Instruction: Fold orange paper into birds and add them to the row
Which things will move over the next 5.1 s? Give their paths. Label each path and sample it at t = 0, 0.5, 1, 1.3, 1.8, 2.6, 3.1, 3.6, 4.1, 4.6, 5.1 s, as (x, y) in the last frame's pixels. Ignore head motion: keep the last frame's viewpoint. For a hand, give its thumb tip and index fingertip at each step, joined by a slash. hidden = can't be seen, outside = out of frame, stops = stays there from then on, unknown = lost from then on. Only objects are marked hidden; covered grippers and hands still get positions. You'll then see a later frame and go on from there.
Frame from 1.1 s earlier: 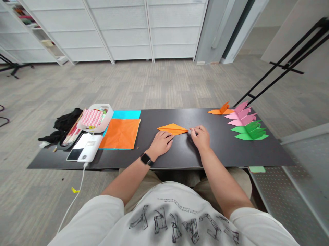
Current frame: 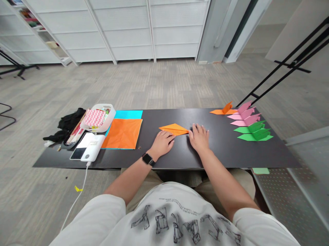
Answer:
orange folded paper: (174, 129) (179, 137) (175, 136) (176, 136) (175, 136) (174, 137) (174, 136) (174, 137) (175, 136) stops
right hand: (190, 132)/(192, 125) (188, 135)/(181, 132) (182, 138)/(177, 137) (181, 137)/(179, 138) (178, 139)/(176, 139) (177, 139)/(178, 140) (177, 138)/(177, 139) (178, 138)/(177, 137) (178, 138)/(176, 133) (186, 134)/(183, 130) (187, 134)/(184, 129)

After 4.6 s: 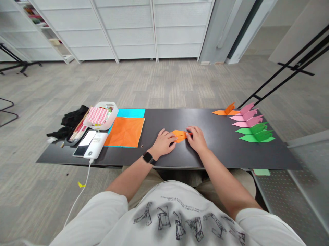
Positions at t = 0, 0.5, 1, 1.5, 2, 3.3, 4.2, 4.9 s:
right hand: (188, 134)/(185, 129) (189, 134)/(186, 129) (182, 137)/(178, 132) (182, 136)/(178, 132) (183, 134)/(181, 130) (182, 137)/(179, 137) (181, 137)/(181, 139) (181, 136)/(182, 137)

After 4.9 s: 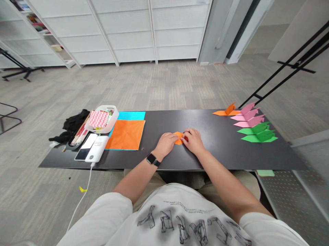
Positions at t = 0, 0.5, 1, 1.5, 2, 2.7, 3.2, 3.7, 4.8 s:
right hand: (182, 138)/(183, 139) (182, 138)/(183, 132) (187, 138)/(191, 128) (186, 137)/(183, 133) (183, 138)/(180, 136) stops

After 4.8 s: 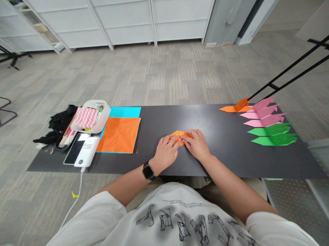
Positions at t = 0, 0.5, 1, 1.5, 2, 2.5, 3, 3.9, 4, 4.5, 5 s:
orange folded paper: (179, 137) (177, 138) (179, 139) (182, 138) (181, 138) (182, 138) (186, 136) (182, 138) (182, 137) (179, 136) (179, 136)
left hand: (176, 149)/(180, 141) (175, 153)/(176, 144) (174, 146)/(177, 142) (180, 147)/(182, 142) (179, 147)/(182, 138) (177, 138)/(181, 136) (182, 136)/(181, 138) (179, 137)/(179, 133) (179, 136)/(180, 136) (177, 143)/(178, 142) (176, 141)/(176, 142)
right hand: (183, 140)/(180, 138) (183, 140)/(180, 137) (184, 140)/(181, 136) (190, 141)/(183, 134) (188, 137)/(184, 137) (190, 138)/(186, 137) (197, 132)/(200, 122) (191, 138)/(187, 134) (188, 141)/(184, 139) (183, 142)/(182, 142) (183, 141)/(183, 141)

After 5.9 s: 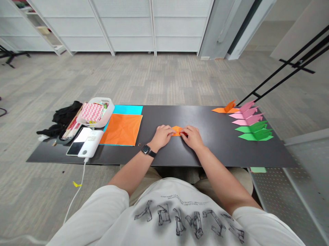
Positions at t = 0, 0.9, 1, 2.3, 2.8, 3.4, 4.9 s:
right hand: (181, 133)/(180, 134) (181, 133)/(180, 128) (179, 134)/(179, 127) (179, 135)/(177, 134) (178, 137)/(177, 131) (180, 134)/(180, 136) (180, 132)/(181, 130)

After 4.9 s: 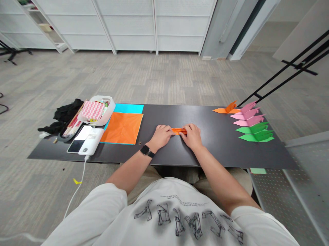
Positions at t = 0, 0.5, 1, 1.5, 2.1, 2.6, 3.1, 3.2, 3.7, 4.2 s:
orange folded paper: (177, 131) (178, 131) (176, 131) (176, 131) (176, 132) (176, 134) (176, 135) (176, 135) (177, 134) (180, 113)
left hand: (172, 134)/(176, 136) (171, 134)/(176, 135) (168, 134)/(174, 136) (174, 134)/(177, 133) (174, 136)/(177, 135) (173, 135)/(175, 137) (173, 132)/(175, 132) (173, 132)/(175, 132) (174, 134)/(175, 135) (172, 115)/(172, 116)
right hand: (181, 132)/(182, 130) (187, 130)/(187, 128) (181, 133)/(180, 130) (181, 133)/(179, 129) (181, 133)/(177, 132) (178, 137)/(177, 135) (181, 134)/(177, 131) (181, 134)/(178, 131) (182, 134)/(180, 135) (189, 118)/(195, 110)

